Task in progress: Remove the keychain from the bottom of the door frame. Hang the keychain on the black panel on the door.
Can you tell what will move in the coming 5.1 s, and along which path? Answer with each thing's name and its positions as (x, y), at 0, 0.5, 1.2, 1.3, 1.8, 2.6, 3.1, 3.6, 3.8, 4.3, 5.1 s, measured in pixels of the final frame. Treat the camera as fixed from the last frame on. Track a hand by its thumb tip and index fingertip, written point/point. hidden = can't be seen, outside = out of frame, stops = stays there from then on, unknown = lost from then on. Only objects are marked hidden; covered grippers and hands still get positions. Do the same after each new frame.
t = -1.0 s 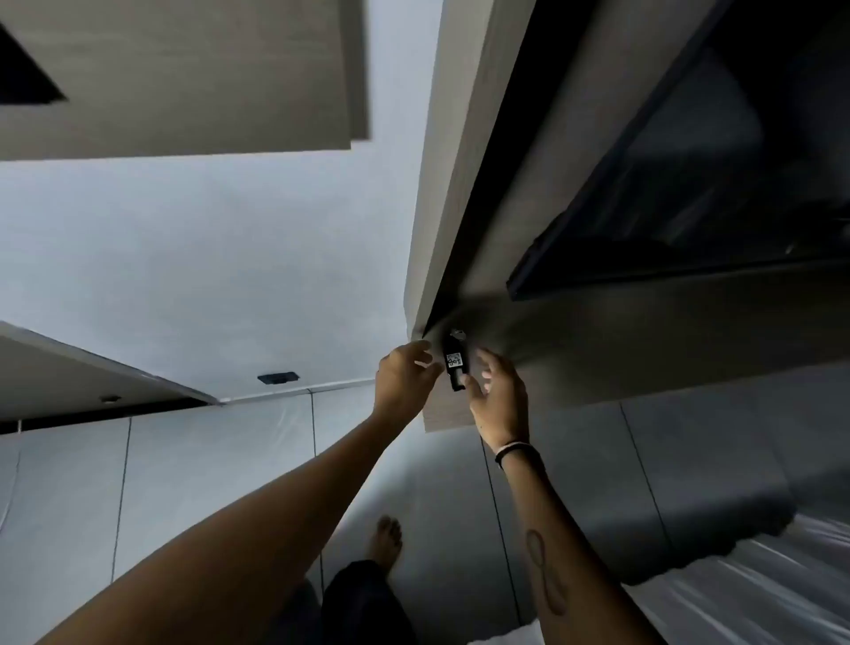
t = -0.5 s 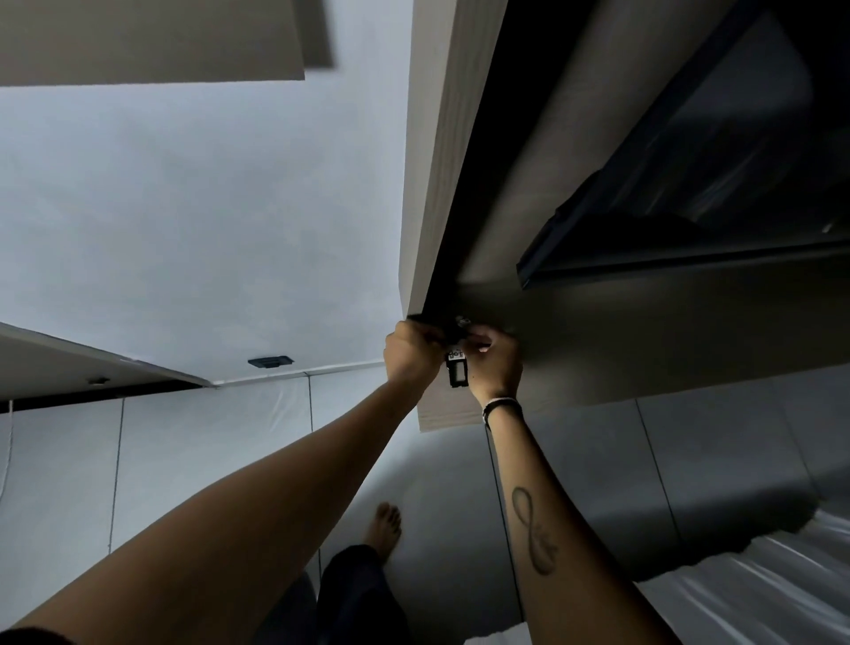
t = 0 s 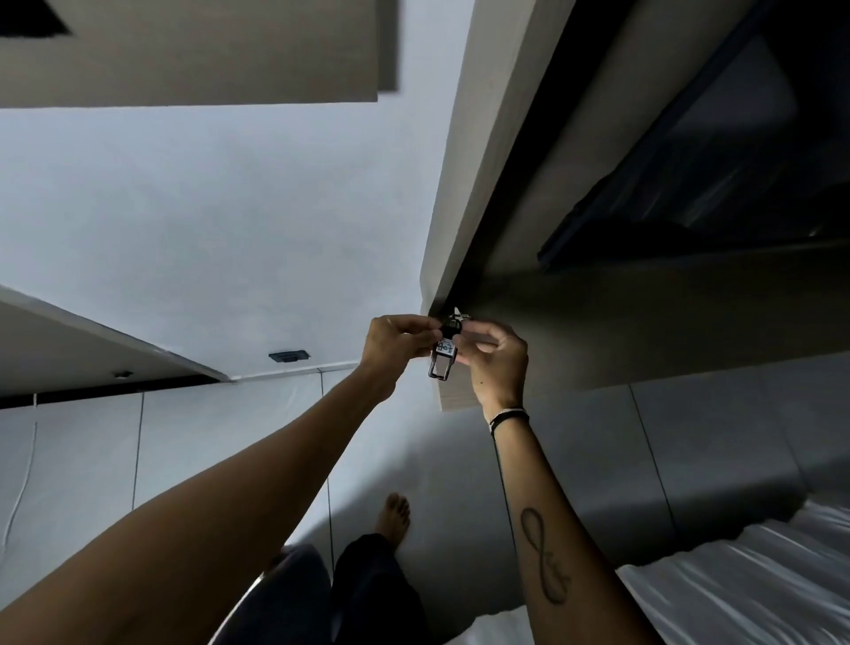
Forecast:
black keychain with QR code tag: (445, 347) (261, 303) hidden hidden hidden hidden outside outside outside outside outside
left hand: (436, 338)/(439, 332) (240, 290)/(247, 281) unknown
right hand: (457, 339)/(461, 330) (279, 279)/(285, 266) unknown

